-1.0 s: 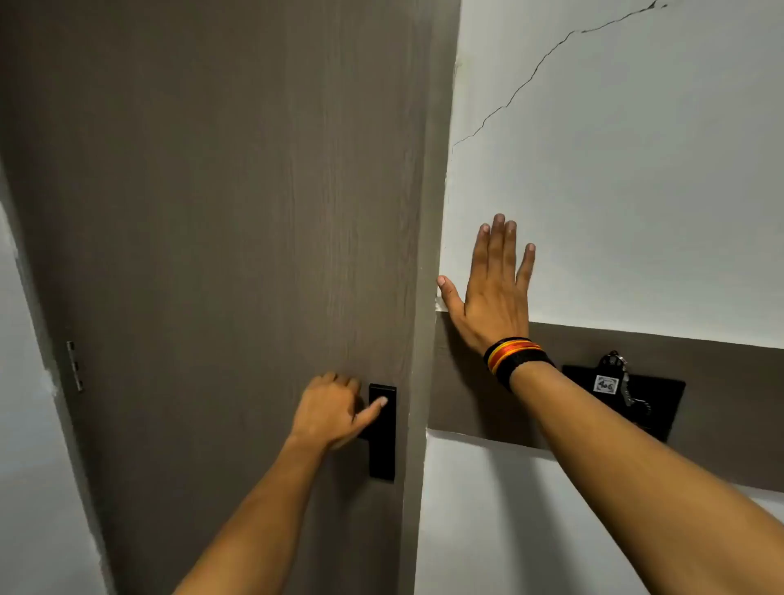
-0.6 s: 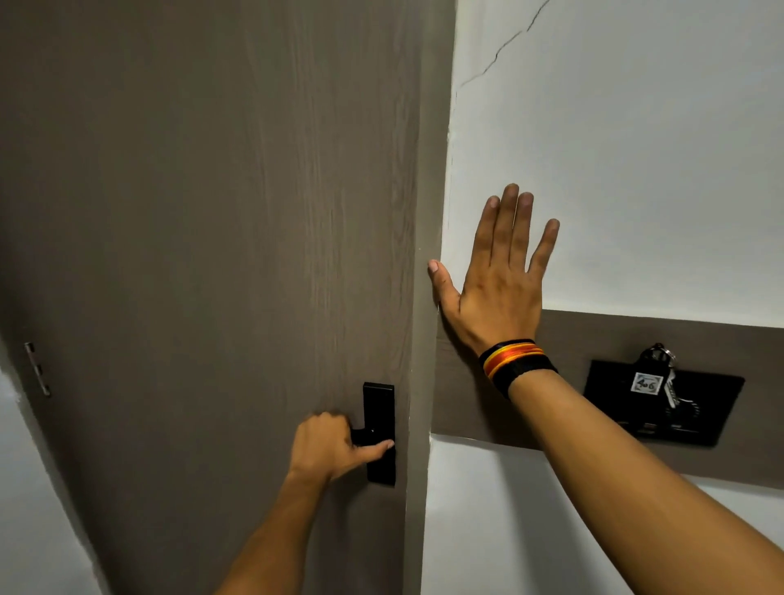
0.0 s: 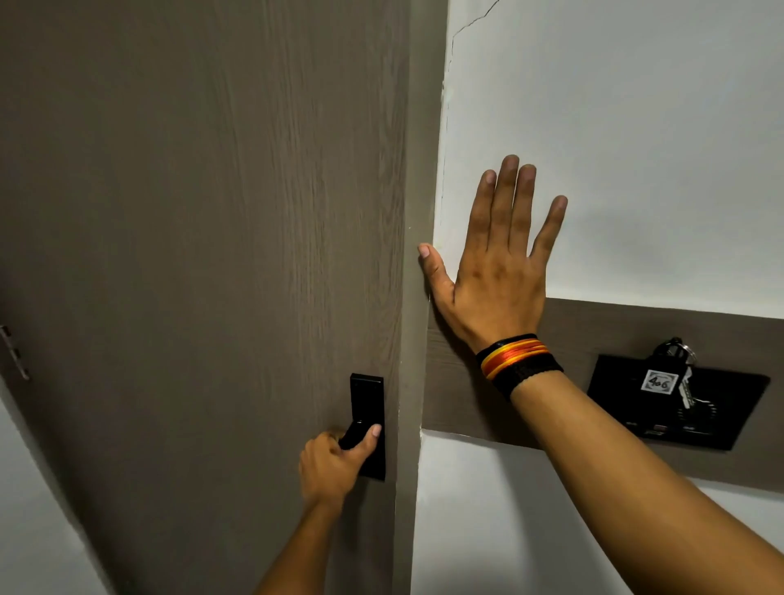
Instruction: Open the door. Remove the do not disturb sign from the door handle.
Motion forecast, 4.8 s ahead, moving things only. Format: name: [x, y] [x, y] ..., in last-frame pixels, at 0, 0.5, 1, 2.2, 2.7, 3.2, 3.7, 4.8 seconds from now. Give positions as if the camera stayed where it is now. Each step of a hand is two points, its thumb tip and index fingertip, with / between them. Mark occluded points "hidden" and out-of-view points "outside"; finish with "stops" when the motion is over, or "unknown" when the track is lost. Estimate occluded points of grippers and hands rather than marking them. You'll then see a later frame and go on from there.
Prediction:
brown wooden door with black lever handle: [214, 282] [193, 284] [157, 282] outside outside outside outside outside
white do not disturb sign: hidden hidden hidden outside outside outside outside [338, 523]
left hand: [378, 429]/[338, 465] [359, 464]/[315, 497] [304, 556]/[244, 564] outside outside outside outside outside
right hand: [426, 238]/[499, 172] [447, 256]/[478, 202] [427, 492]/[420, 468] outside outside outside outside [362, 434]/[374, 424]

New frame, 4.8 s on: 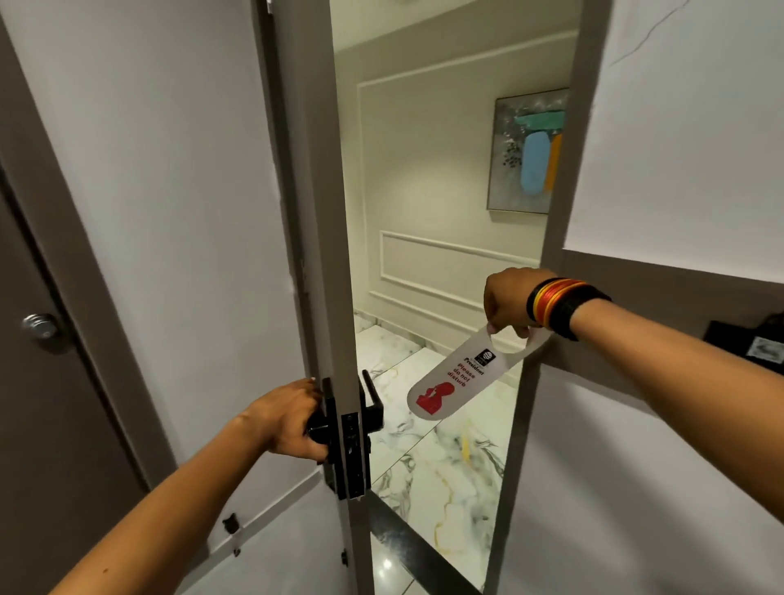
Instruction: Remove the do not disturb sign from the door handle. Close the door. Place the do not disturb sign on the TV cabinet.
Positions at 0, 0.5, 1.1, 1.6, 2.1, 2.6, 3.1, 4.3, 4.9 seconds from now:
brown wooden door with black lever handle: [322, 270] [365, 257] [396, 254] [415, 253] [420, 250] [424, 252] [416, 239] [436, 267] hidden
white do not disturb sign: [468, 372] [520, 358] [563, 336] [577, 320] [573, 315] [572, 316] [575, 316] [709, 405] outside
left hand: [332, 449]/[333, 427] [389, 433]/[362, 423] [467, 392]/[440, 397] [500, 368]/[474, 375] [510, 361]/[483, 365] [514, 361]/[487, 370] [517, 361]/[476, 366] [655, 391]/[664, 403] outside
right hand: [491, 327]/[501, 326] [539, 307]/[541, 301] [564, 292]/[580, 285] [578, 275]/[588, 273] [575, 273]/[586, 270] [574, 273]/[585, 271] [576, 273]/[589, 271] [760, 445]/[756, 446] outside

